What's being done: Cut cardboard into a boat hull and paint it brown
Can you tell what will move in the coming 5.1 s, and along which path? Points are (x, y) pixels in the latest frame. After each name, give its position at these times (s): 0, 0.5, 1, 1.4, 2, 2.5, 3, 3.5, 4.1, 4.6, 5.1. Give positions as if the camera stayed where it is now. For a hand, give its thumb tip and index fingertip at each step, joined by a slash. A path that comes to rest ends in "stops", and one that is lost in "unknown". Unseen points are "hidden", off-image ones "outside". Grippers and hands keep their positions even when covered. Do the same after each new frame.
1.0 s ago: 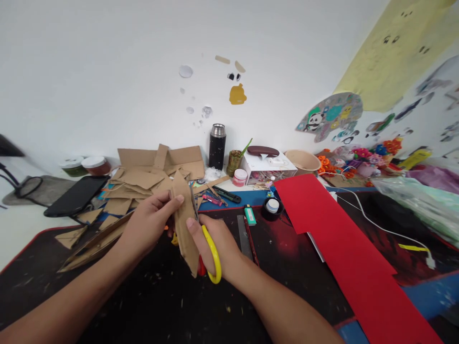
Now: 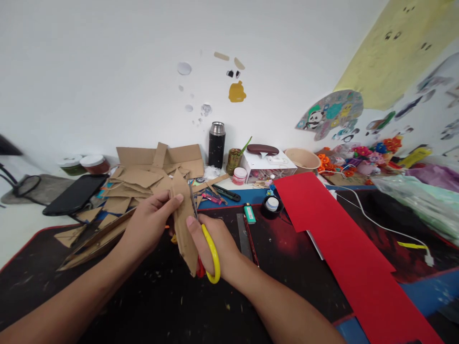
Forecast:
scissors with yellow and red handles: (204, 236) (203, 234) (202, 235) (203, 233) (200, 228) (199, 227) (200, 227) (198, 231) (201, 229) stops
pointed cardboard strip: (185, 223) (183, 223) (182, 222) (182, 222) (176, 215) (176, 214) (180, 217) (177, 214) (181, 219) stops
left hand: (187, 196)/(179, 211) (184, 191)/(177, 205) (183, 192)/(174, 208) (182, 192)/(174, 207) (173, 185)/(168, 200) (174, 184)/(166, 200) (178, 187)/(170, 203) (175, 185)/(170, 202) (180, 190)/(175, 203) (181, 191)/(173, 208) (183, 194)/(174, 211)
right hand: (185, 216)/(188, 238) (182, 219)/(185, 235) (176, 227)/(179, 232) (177, 226)/(180, 233) (174, 227)/(185, 233) (174, 228)/(186, 234) (173, 232)/(186, 232) (168, 238)/(186, 237) (175, 230)/(183, 232) (176, 227)/(187, 234) (181, 222)/(191, 236)

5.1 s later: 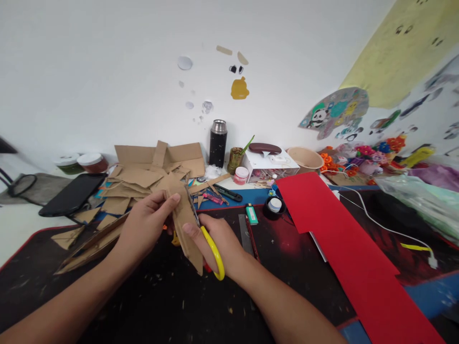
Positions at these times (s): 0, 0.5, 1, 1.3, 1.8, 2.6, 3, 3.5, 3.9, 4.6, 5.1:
right hand: (182, 225)/(193, 238) (183, 222)/(194, 240) (182, 224)/(193, 240) (182, 225)/(194, 241) (182, 224)/(194, 241) (181, 225)/(189, 241) (183, 224)/(189, 241) (182, 225)/(186, 239) (174, 235)/(184, 239) (178, 229)/(189, 236) (184, 221)/(188, 236)

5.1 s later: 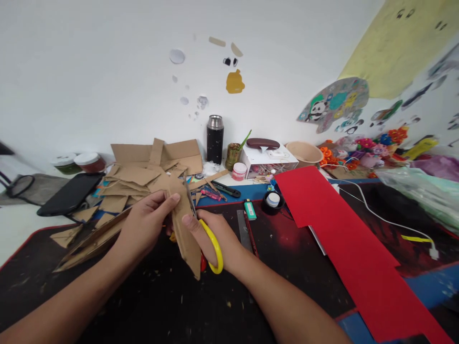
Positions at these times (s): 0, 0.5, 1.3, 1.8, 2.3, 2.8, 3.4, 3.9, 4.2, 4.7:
left hand: (184, 195)/(174, 214) (186, 197)/(175, 211) (185, 197)/(175, 204) (184, 198)/(172, 212) (188, 200)/(176, 212) stops

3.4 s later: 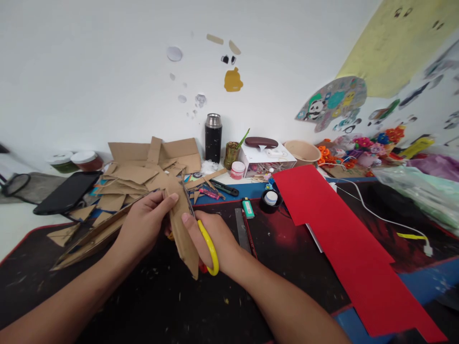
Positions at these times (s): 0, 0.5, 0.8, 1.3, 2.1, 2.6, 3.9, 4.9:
scissors with yellow and red handles: (202, 230) (202, 231) (202, 231) (204, 230) (210, 217) (177, 274) (152, 298) (152, 298)
pointed cardboard strip: (181, 225) (181, 225) (181, 225) (179, 225) (157, 200) hidden (190, 207) (188, 201)
left hand: (187, 199)/(174, 210) (187, 198)/(176, 210) (185, 198)/(175, 211) (185, 198)/(174, 211) (147, 173)/(144, 181) unknown
right hand: (176, 215)/(185, 234) (177, 216)/(181, 235) (178, 216)/(181, 235) (181, 215)/(184, 237) (193, 199)/(194, 220) (145, 304)/(167, 289) (209, 186)/(212, 201) (206, 189)/(216, 218)

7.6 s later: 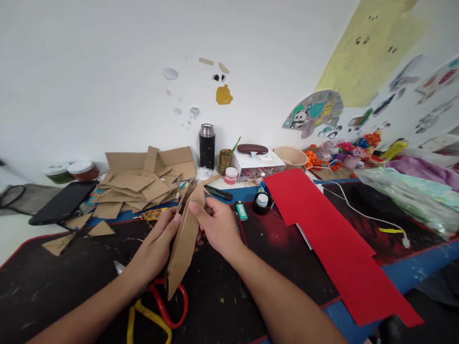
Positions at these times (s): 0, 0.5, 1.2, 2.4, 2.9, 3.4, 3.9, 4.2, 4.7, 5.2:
left hand: (184, 212)/(189, 208) (183, 215)/(188, 210) (185, 220)/(193, 220) (209, 233)/(203, 222) (192, 215)/(200, 236) (199, 219)/(199, 220) (198, 222)/(199, 223) (201, 223)/(198, 225) (203, 226)/(198, 221) (187, 216)/(188, 229)
right hand: (186, 201)/(196, 215) (187, 205)/(198, 220) (187, 208)/(201, 208) (187, 203)/(187, 207) (193, 199)/(190, 209) (190, 200)/(190, 209) (190, 199)/(190, 211) (189, 201)/(189, 213) (186, 203)/(187, 212) (186, 206)/(182, 211)

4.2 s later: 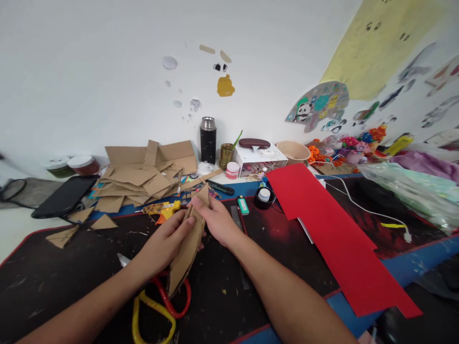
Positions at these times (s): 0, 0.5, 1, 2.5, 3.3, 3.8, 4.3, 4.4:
pointed cardboard strip: (188, 240) (188, 241) (183, 238) (182, 237) (190, 230) (196, 205) (194, 196) (190, 197)
cardboard boat hull: (181, 236) (181, 235) (178, 235) (177, 232) (183, 224) (190, 200) (186, 190) (183, 190)
left hand: (203, 217)/(200, 220) (205, 220)/(200, 215) (189, 210)/(190, 223) (188, 211)/(182, 220) (200, 222)/(198, 218) (193, 215)/(185, 220) (176, 199)/(171, 189) (171, 194)/(167, 189)
right hand: (191, 195)/(191, 207) (188, 197)/(189, 207) (187, 201)/(184, 205) (190, 198)/(189, 206) (205, 189)/(201, 195) (206, 187)/(207, 190) (204, 188)/(205, 189) (199, 192)/(200, 192)

